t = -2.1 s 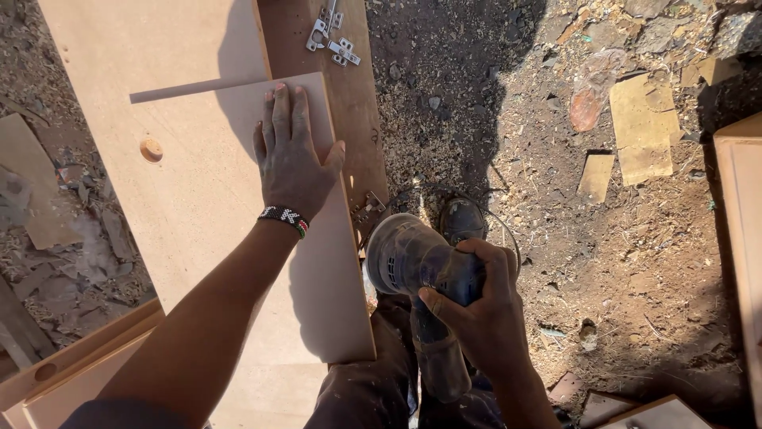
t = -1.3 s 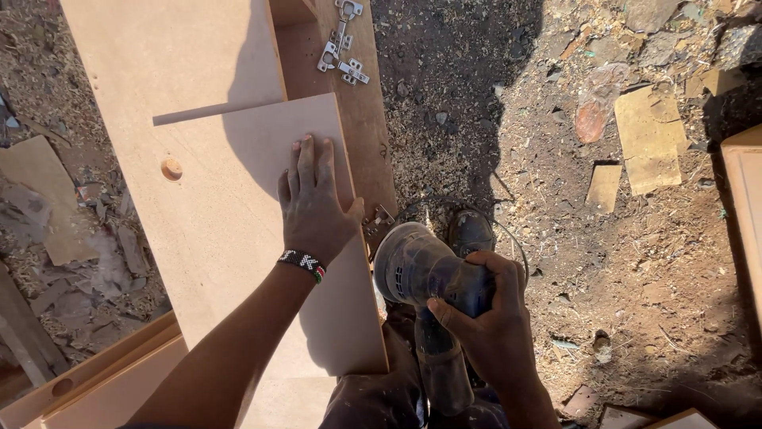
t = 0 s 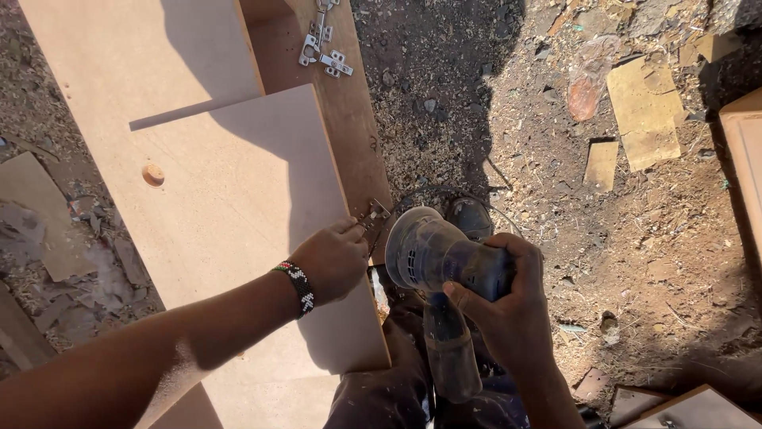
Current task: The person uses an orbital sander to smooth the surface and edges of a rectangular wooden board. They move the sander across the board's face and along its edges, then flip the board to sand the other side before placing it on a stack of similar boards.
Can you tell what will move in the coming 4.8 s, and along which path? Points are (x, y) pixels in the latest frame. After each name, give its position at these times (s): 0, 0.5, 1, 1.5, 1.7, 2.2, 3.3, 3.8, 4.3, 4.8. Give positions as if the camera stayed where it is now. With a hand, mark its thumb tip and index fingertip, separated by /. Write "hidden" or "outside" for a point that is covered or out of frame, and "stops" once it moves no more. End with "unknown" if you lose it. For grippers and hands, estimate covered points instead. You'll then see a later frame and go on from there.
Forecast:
blue orbital sander: (444, 260) (438, 268) (406, 259) (408, 242) (396, 192) (396, 214) (421, 281) (391, 156) (413, 268) (368, 111)
rectangular wooden board with two hinge holes: (262, 238) (265, 244) (258, 243) (261, 238) (260, 234) (262, 229) (269, 221) (264, 216) (254, 220) (253, 226)
left hand: (352, 266)/(355, 264) (329, 136)/(311, 88) (308, 175)/(256, 145) (322, 189)/(265, 151) (329, 189)/(268, 147) (317, 183)/(266, 149) (325, 188)/(284, 150) (326, 190)/(285, 151) (316, 188)/(285, 152) (312, 184)/(297, 151)
right hand: (451, 291)/(488, 246) (447, 294)/(486, 253) (424, 271)/(460, 231) (431, 245)/(441, 208) (424, 188)/(431, 147) (424, 216)/(433, 180) (438, 265)/(432, 245) (413, 137)/(407, 120) (436, 273)/(447, 237) (398, 118)/(419, 65)

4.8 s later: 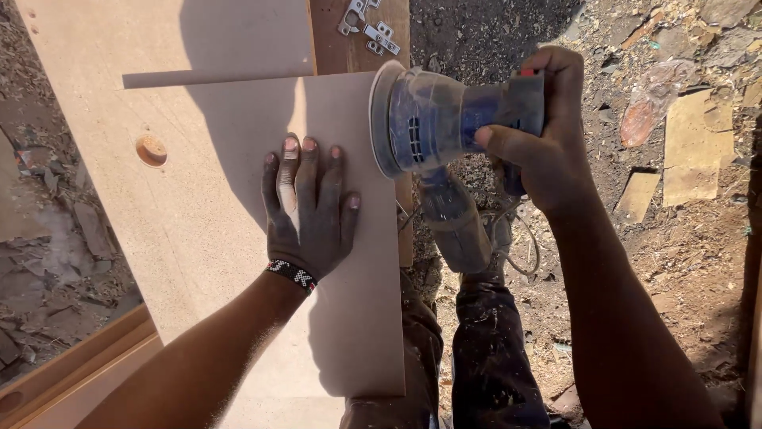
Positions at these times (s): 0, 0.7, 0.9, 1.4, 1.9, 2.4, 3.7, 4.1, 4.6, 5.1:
blue orbital sander: (445, 122) (427, 329) (432, 252) (448, 102) (427, 285) (436, 184) (436, 154) (432, 234) (421, 220) (437, 166)
rectangular wooden board with two hinge holes: (274, 238) (269, 237) (271, 238) (281, 238) (280, 231) (285, 230) (288, 234) (300, 231) (296, 237) (294, 243)
left hand: (350, 195)/(336, 150) (312, 184)/(321, 153) (316, 182)/(324, 152) (348, 190)/(322, 152) (319, 100)/(291, 85) (343, 90)/(313, 52) (344, 87)/(326, 52) (345, 88)/(325, 57) (344, 95)/(322, 63) (346, 94)/(322, 62)
right hand: (484, 137)/(529, 76) (435, 378)/(467, 355) (444, 294)/(486, 252) (468, 125)/(523, 61) (456, 291)/(475, 253) (473, 177)/(488, 138) (480, 144)/(491, 106) (460, 229)/(474, 196) (456, 218)/(470, 182) (478, 160)/(488, 122)

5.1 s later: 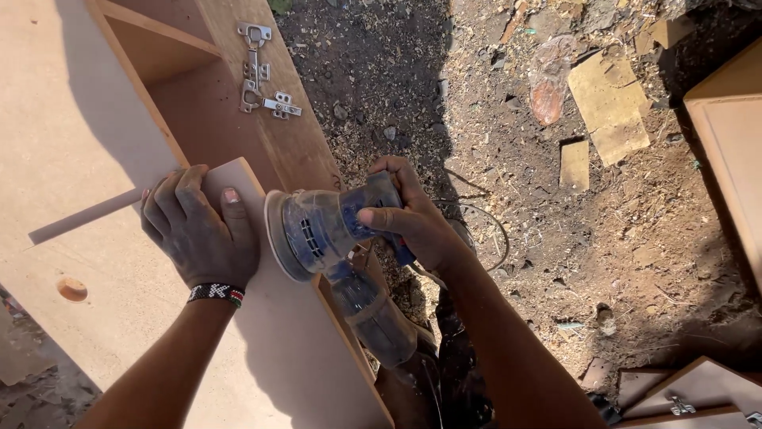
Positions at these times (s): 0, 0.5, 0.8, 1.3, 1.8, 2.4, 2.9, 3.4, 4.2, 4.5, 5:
blue orbital sander: (330, 226) (379, 282) (388, 295) (390, 308) (390, 304) (385, 310) (373, 291) (362, 256) (319, 180) (381, 302) (372, 266)
rectangular wooden board with two hinge holes: (220, 336) (222, 336) (221, 340) (215, 341) (216, 348) (211, 340) (204, 337) (199, 335) (198, 329) (202, 325) (208, 333)
left hand: (229, 191)/(203, 169) (230, 190)/(200, 163) (267, 216)/(201, 178) (264, 247)/(219, 211) (274, 254)/(222, 222) (262, 258)/(221, 227) (257, 257)/(225, 224) (261, 258)/(228, 224) (259, 258)/(230, 222) (264, 258)/(232, 225) (275, 262)/(239, 230)
right hand: (360, 212)/(369, 170) (405, 268)/(413, 230) (420, 289)/(426, 250) (420, 302)/(427, 269) (420, 298)/(428, 264) (413, 306)/(421, 272) (399, 277)/(401, 240) (388, 241)/(393, 204) (351, 163)/(361, 125) (406, 296)/(416, 256) (384, 238)/(367, 219)

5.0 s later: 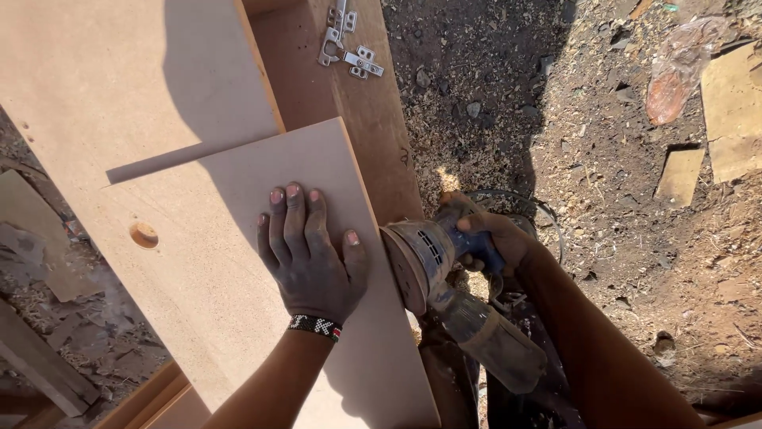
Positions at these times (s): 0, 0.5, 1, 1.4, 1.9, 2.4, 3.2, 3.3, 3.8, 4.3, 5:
blue orbital sander: (441, 254) (426, 170) (450, 302) (391, 139) (440, 366) (411, 112) (440, 257) (427, 201) (438, 243) (437, 227) (458, 320)
rectangular wooden board with two hinge holes: (276, 300) (265, 291) (261, 297) (266, 296) (248, 306) (264, 297) (268, 304) (269, 304) (266, 301) (261, 301) (272, 293)
left hand: (352, 235)/(319, 194) (338, 227)/(314, 187) (335, 228)/(312, 190) (317, 230)/(309, 185) (296, 237)/(296, 191) (308, 221)/(285, 180) (324, 208)/(282, 188) (330, 211)/(288, 186) (325, 205)/(289, 189) (326, 214)/(293, 192) (310, 213)/(277, 194)
right hand: (460, 225)/(441, 201) (462, 162)/(469, 120) (482, 313)/(496, 266) (430, 148)/(448, 63) (467, 409)/(497, 371) (450, 92)/(467, 58) (466, 250)/(469, 216) (460, 186)/(463, 149) (466, 232)/(477, 194) (466, 216)/(474, 174) (475, 296)/(466, 270)

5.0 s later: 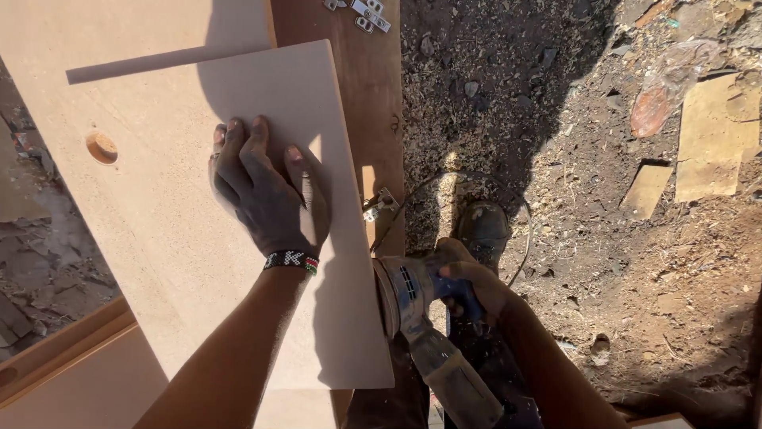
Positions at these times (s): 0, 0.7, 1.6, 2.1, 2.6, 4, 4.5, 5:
blue orbital sander: (423, 291) (412, 81) (418, 193) (465, 99) (539, 181) (447, 199) (410, 188) (407, 225)
rectangular wooden board with two hinge holes: (240, 226) (238, 229) (242, 237) (236, 232) (219, 238) (178, 197) (170, 193) (167, 193)
left hand: (293, 152)/(261, 124) (343, 164)/(286, 126) (313, 150)/(279, 121) (315, 122)/(277, 116) (386, 164)/(387, 142) (327, 171)/(255, 115) (295, 159)/(263, 110) (304, 168)/(257, 109)
right hand: (444, 270)/(438, 245) (441, 48)/(417, 65) (460, 186)/(470, 150) (514, 99)/(536, 67) (593, 195)/(617, 162) (481, 196)/(495, 161) (445, 234)/(470, 171) (428, 266)/(452, 223)

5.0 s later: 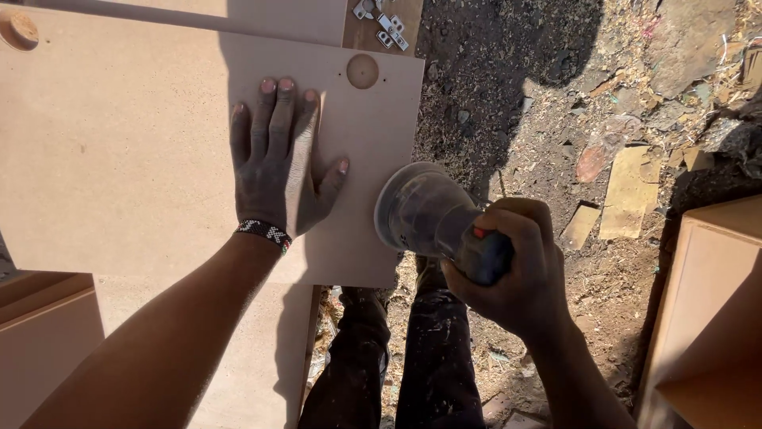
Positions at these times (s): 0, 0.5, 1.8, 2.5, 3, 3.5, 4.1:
blue orbital sander: (441, 220) (459, 164) (438, 254) (440, 240) (458, 150) (434, 252) (454, 169)
rectangular wooden board with two hinge holes: (205, 155) (213, 152) (246, 145) (263, 145) (260, 144) (260, 146) (248, 142)
left hand: (344, 157)/(311, 94) (346, 155)/(307, 95) (328, 145)/(296, 104) (333, 149)/(294, 104) (332, 155)/(293, 103) (329, 152)/(295, 103) (337, 159)/(307, 106)
right hand: (450, 259)/(487, 221) (470, 204)/(506, 151) (467, 269)/(486, 231) (470, 254)/(488, 218) (499, 160)/(518, 124) (465, 271)/(481, 234) (493, 180)/(509, 144)

